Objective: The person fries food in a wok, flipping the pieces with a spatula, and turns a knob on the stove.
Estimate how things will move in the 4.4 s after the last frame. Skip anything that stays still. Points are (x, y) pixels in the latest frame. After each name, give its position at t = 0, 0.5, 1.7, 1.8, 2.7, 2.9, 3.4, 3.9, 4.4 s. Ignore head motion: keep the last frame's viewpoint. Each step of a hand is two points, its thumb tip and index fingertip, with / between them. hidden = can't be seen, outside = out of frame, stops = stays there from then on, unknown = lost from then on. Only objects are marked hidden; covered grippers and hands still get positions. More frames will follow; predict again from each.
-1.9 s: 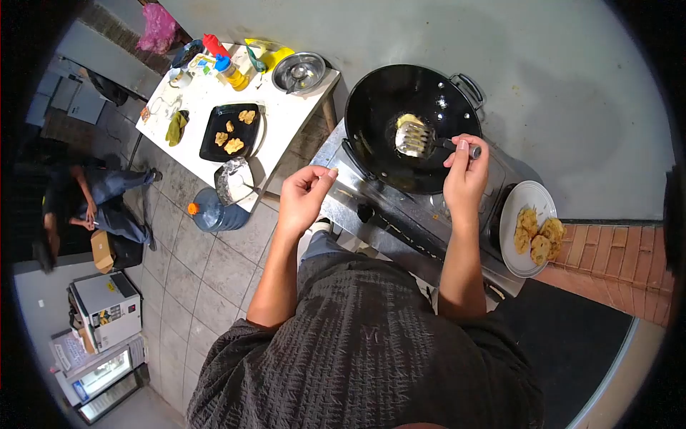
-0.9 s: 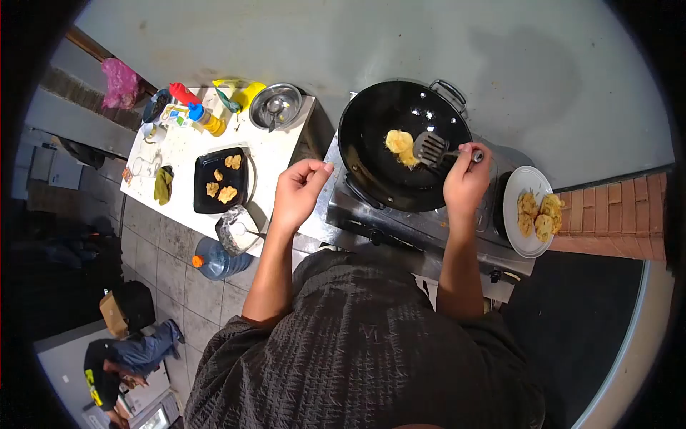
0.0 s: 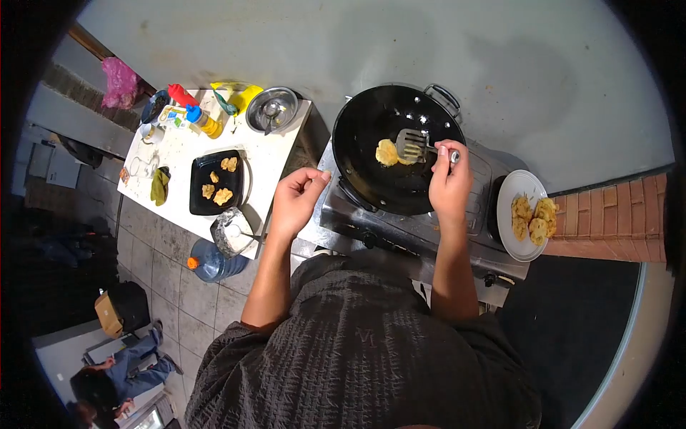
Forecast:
round golden fritter: (387, 152) (389, 171) stops
round golden fritter: (407, 156) (416, 152) (396, 152) (402, 151) (402, 148) (398, 151) (404, 142) stops

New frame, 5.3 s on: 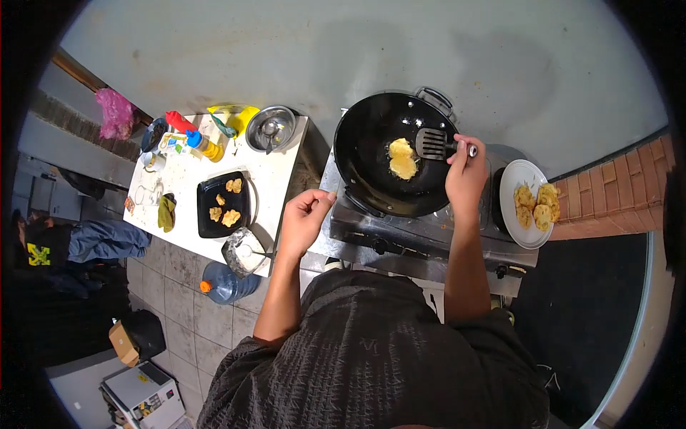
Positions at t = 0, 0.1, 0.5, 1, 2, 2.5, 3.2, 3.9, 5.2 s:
slotted metal spatula: (446, 146) (446, 144) (425, 131) (442, 146) (436, 160) (436, 159) (433, 153) (434, 141) (415, 153)
round golden fritter: (403, 166) (403, 166) (396, 170) (409, 164) (405, 160) (411, 157) (413, 154) (413, 162) (413, 162)
round golden fritter: (400, 149) (400, 149) (382, 154) (392, 157) (389, 173) (396, 171) (392, 165) stops
left hand: (331, 197)/(332, 204) (331, 196)/(332, 202) (330, 195)/(332, 200) (332, 193)/(333, 198) (343, 187)/(344, 194) (339, 188)/(342, 192) (342, 188)/(343, 193) (342, 187)/(343, 192) (343, 190)/(343, 198)
right hand: (463, 143)/(460, 139) (462, 137)/(459, 134) (447, 130)/(445, 127) (465, 135)/(464, 133) (475, 157)/(473, 154) (467, 158)/(465, 156) (452, 153)/(449, 151) (444, 140)/(444, 137) (431, 152)/(430, 147)

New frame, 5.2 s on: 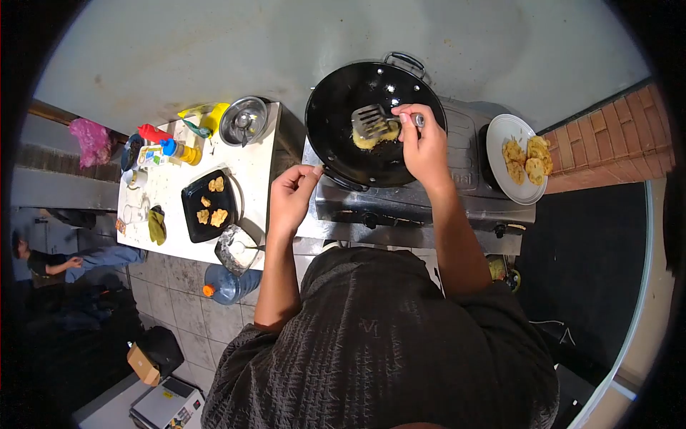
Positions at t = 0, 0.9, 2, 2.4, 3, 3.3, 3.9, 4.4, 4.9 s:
slotted metal spatula: (388, 119) (407, 113) (386, 109) (389, 112) (407, 109) (408, 110) (388, 110) (393, 107) (387, 109)
round golden fritter: (364, 137) (363, 134) (365, 121) (361, 125) (360, 127) (360, 127) (363, 128) (363, 120) (365, 128)
right hand: (405, 116)/(403, 111) (425, 109)/(424, 107) (400, 109)/(399, 107) (403, 106)/(403, 103) (426, 105)/(424, 104) (425, 106)/(424, 104) (407, 105)/(406, 103) (404, 100)/(405, 98) (401, 103)/(400, 100)

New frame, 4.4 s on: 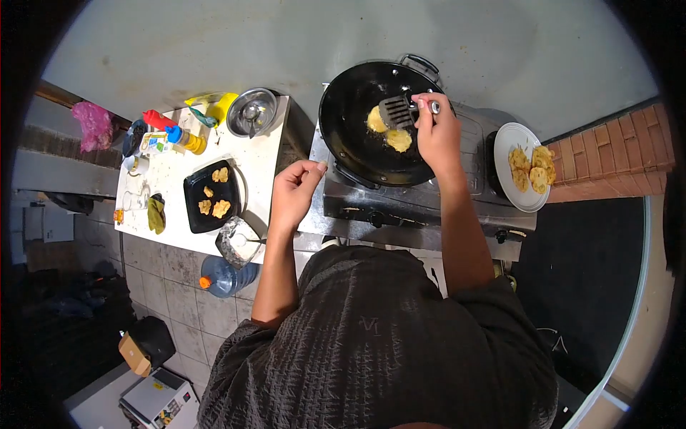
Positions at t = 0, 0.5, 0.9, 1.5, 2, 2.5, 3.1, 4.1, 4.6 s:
slotted metal spatula: (411, 108) (405, 110) (406, 111) (436, 116) (432, 125) (439, 136) (444, 146) (422, 125) (447, 119)
left hand: (322, 165)/(324, 173) (322, 162)/(323, 170) (320, 160)/(322, 168) (322, 158)/(324, 167) (323, 149)/(324, 156) (320, 142)/(320, 150) (327, 142)/(326, 149) (320, 159)/(322, 166) (324, 170)/(326, 176)
right hand: (422, 102)/(422, 101) (419, 105)/(418, 102) (419, 109)/(419, 105) (452, 115)/(451, 112) (460, 137)/(458, 129) (461, 147)/(466, 146) (465, 166)/(464, 151) (439, 128)/(426, 128) (482, 140)/(467, 139)

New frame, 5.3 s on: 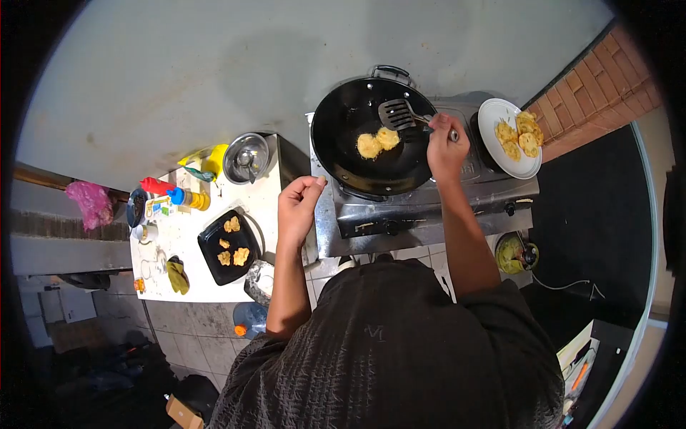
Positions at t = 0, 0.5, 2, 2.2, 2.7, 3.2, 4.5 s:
round golden fritter: (387, 137) (387, 137) (387, 137) (387, 137) (382, 155) (377, 156) (389, 143)
right hand: (444, 116)/(435, 119) (425, 106)/(426, 110) (428, 97)/(426, 105) (434, 94)/(429, 104) (438, 93)/(432, 109) (432, 92)/(428, 107) (430, 118)/(427, 118)

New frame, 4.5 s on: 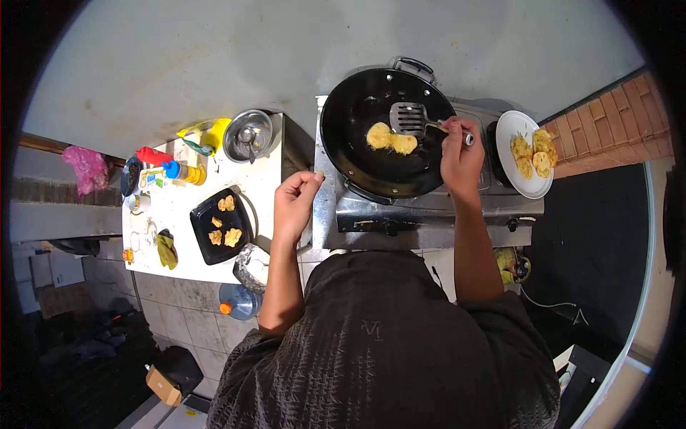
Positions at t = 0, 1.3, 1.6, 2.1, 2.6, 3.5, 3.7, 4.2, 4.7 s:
slotted metal spatula: (430, 123) (426, 137) (410, 135) (443, 121) (430, 126) (424, 125) (419, 126) (435, 124) (434, 135)
round golden fritter: (403, 143) (395, 141) (384, 138) (401, 138) (392, 147) (396, 138) (394, 137) (401, 151) (401, 146)
round golden fritter: (378, 135) (371, 145) (362, 146) (380, 142) (378, 140) (375, 145) (373, 150) (391, 131) (389, 127)
left hand: (320, 178)/(322, 183) (317, 181)/(318, 186) (315, 178)/(319, 183) (316, 179)/(319, 182) (321, 175)/(322, 180) (330, 185)/(333, 192) (332, 191)/(335, 198) (328, 196)/(332, 199) (330, 187)/(332, 194)
right hand: (453, 125)/(449, 125) (462, 120)/(454, 125) (449, 117)/(443, 122) (462, 113)/(461, 115) (456, 107)/(452, 111) (461, 113)/(457, 114) (458, 115)/(454, 116) (467, 116)/(464, 116) (450, 129)/(448, 128)

